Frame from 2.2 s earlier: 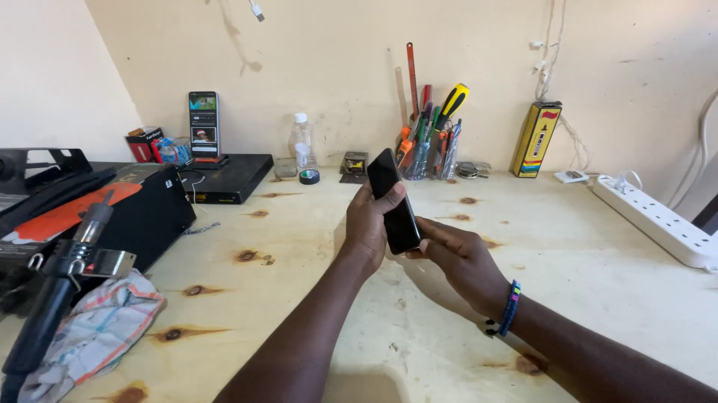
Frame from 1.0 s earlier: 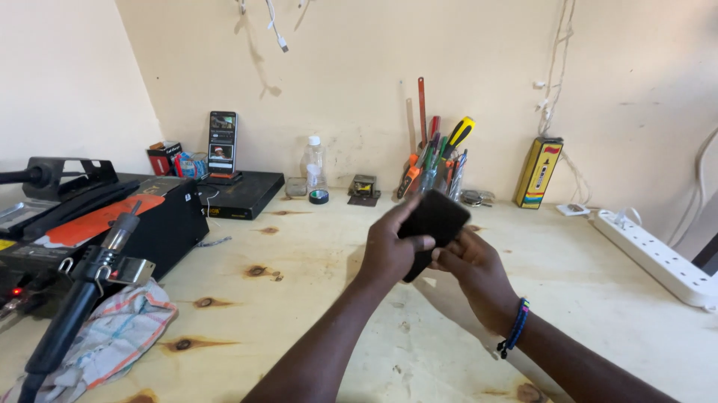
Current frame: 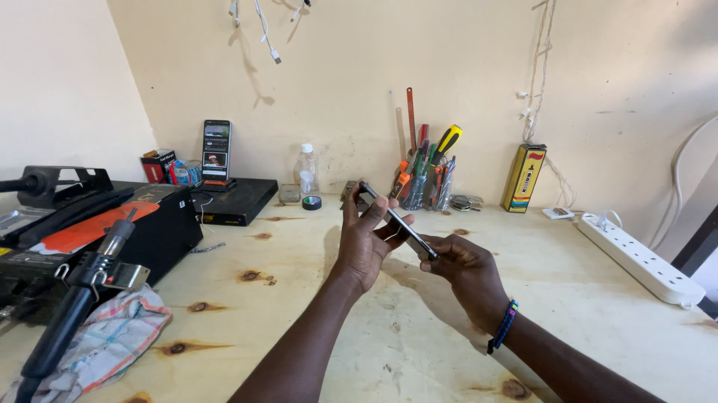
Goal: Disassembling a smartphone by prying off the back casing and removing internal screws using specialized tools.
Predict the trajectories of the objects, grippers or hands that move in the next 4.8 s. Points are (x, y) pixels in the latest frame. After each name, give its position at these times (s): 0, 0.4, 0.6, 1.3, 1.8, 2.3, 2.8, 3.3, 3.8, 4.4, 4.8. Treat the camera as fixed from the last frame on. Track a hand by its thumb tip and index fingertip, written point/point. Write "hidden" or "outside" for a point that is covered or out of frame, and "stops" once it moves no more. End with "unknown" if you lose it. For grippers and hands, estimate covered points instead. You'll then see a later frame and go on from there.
black smartphone: (398, 222) (394, 221) (398, 222) (392, 231) (392, 232) (393, 233) (395, 236) (397, 238) (409, 247) stops
left hand: (383, 199)/(366, 183) (391, 193)/(359, 177) (399, 195)/(363, 175) (398, 196)/(365, 182) (400, 196)/(362, 182) (403, 198)/(361, 182) (411, 203)/(365, 187) (412, 206)/(369, 190) (431, 216)/(387, 191) (419, 216)/(394, 212) (422, 219)/(401, 213)
right hand: (420, 264)/(427, 260) (429, 253)/(419, 235) (436, 249)/(421, 235) (424, 258)/(406, 242) (423, 260)/(407, 247) (423, 260)/(406, 251) (424, 261)/(410, 251) (428, 260)/(413, 249) (429, 248)/(416, 238) (434, 256)/(421, 235) (432, 259)/(418, 237)

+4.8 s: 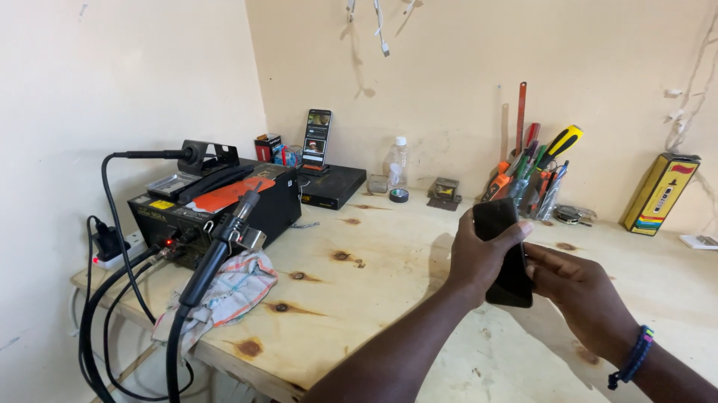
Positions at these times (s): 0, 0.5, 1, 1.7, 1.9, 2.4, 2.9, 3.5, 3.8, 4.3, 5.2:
metal tweezers: hidden hidden hidden hidden hidden (545, 180) (578, 132) (562, 217) stops
left hand: (527, 225)/(498, 215) (535, 236)/(503, 223) (524, 239)/(511, 238) (511, 223)/(506, 234) (509, 226)/(505, 237) stops
right hand: (528, 270)/(513, 244) (531, 264)/(516, 253) (542, 233)/(534, 233) (591, 162)/(583, 161) (578, 168)/(571, 159) (559, 169)/(551, 178) (624, 134)/(608, 132) (586, 192)/(574, 194) (566, 185)/(541, 178) (558, 186)/(539, 186) (555, 185)/(535, 187)

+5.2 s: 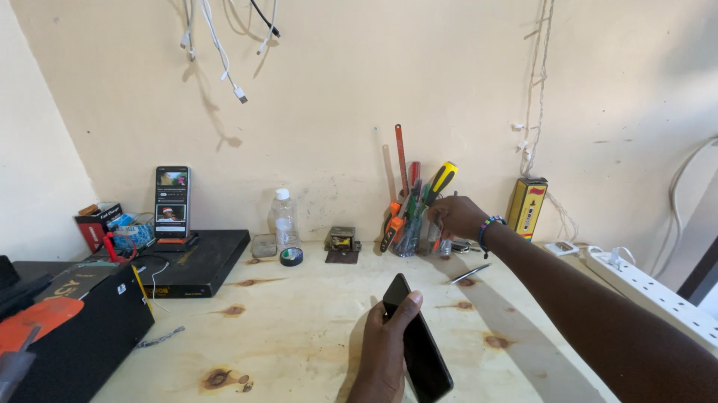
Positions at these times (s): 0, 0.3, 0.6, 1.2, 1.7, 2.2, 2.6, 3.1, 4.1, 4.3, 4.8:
right hand: (448, 219)/(431, 223) (442, 230)/(426, 221) (449, 229)/(427, 216) (446, 231)/(428, 205) (448, 229)/(435, 200) (459, 217)/(440, 204) (450, 225)/(438, 203) (441, 220)/(438, 199) (462, 217)/(442, 214) (457, 226)/(442, 197) (449, 223)/(442, 201)

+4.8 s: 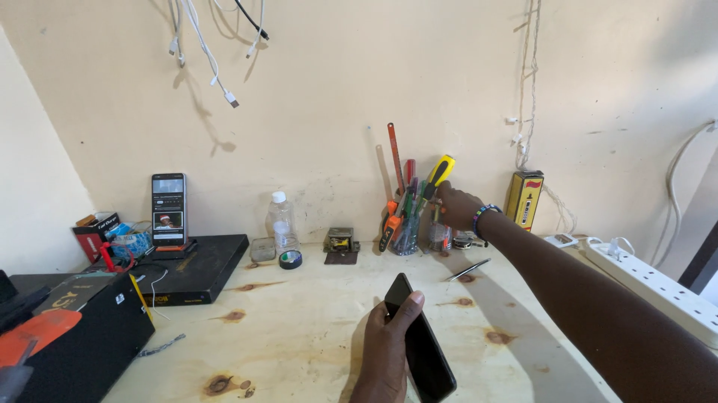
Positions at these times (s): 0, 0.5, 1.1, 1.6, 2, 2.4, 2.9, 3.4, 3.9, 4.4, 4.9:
metal tweezers: (470, 269) (470, 269) (470, 269) (470, 269) (470, 269) (463, 273) (461, 186) (448, 202) hidden hidden hidden
small orange pry tool: hidden hidden hidden (435, 208) (468, 215) hidden hidden hidden (430, 255) (474, 298) (464, 328)
left hand: (417, 293)/(415, 302) (417, 292)/(416, 301) (418, 293)/(416, 300) (416, 292)/(415, 299) (415, 289)/(414, 297) (415, 294)/(411, 300) (414, 292)/(409, 303) (415, 293)/(409, 304) (409, 288)/(409, 291) (422, 292)/(404, 301) (431, 310)/(402, 303)
right hand: (446, 219)/(439, 197) (445, 216)/(441, 208) (434, 210)/(436, 198) (444, 200)/(437, 199) (464, 203)/(469, 197) (485, 262)/(480, 269) (480, 166)/(467, 172) (460, 181)/(449, 186) (433, 260)/(421, 249) (455, 310)/(456, 306) (443, 350)/(453, 335)

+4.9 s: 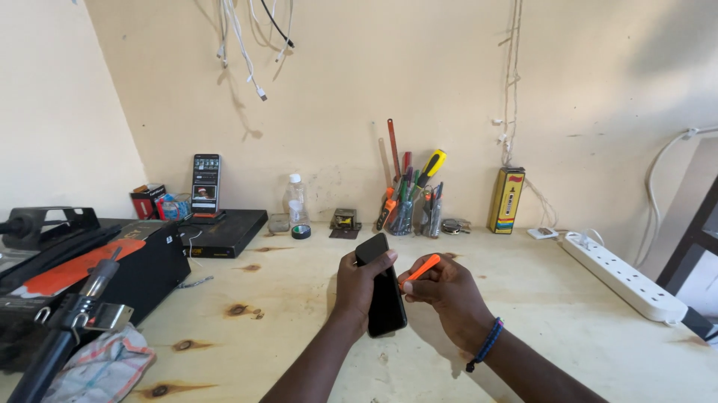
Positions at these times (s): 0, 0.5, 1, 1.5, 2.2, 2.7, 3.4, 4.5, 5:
black smartphone: (381, 285) (380, 283) (377, 282) (380, 292) (378, 288) (391, 297) (396, 304) (390, 298) (389, 304)
small orange pry tool: (421, 270) (419, 270) (418, 273) (420, 273) (417, 271) (435, 255) (447, 242) (438, 256) (436, 257)
left hand: (395, 253)/(378, 253) (392, 249)/(363, 245) (390, 248)/(357, 245) (396, 248)/(366, 259) (392, 239)/(364, 254) (410, 243)/(384, 257) (430, 268)/(410, 266) (421, 277)/(405, 262) (423, 279)/(388, 262)
right hand: (402, 284)/(412, 276) (403, 280)/(409, 278) (401, 283)/(407, 282) (401, 288)/(411, 282) (397, 282)/(405, 274) (416, 265)/(424, 257) (428, 248)/(432, 245) (420, 263)/(432, 256) (420, 267)/(435, 258)

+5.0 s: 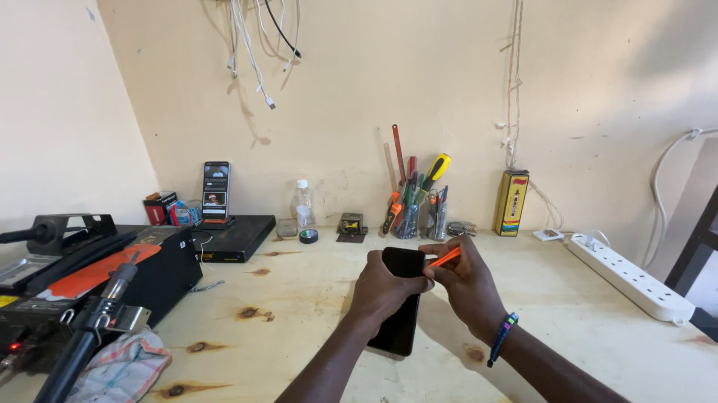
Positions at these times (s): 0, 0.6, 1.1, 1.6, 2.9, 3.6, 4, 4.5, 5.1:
left hand: (431, 279)/(396, 264) (439, 282)/(396, 268) (444, 283)/(393, 264) (445, 296)/(398, 270) (412, 259)/(393, 258) (431, 282)/(388, 258) (438, 280)/(389, 259) (442, 285)/(390, 262) (445, 285)/(390, 269)
right hand: (428, 268)/(443, 260) (438, 264)/(448, 255) (438, 266)/(453, 250) (438, 269)/(452, 258) (425, 266)/(425, 260) (438, 263)/(442, 252) (440, 257)/(448, 247) (441, 262)/(447, 251) (440, 267)/(447, 253)

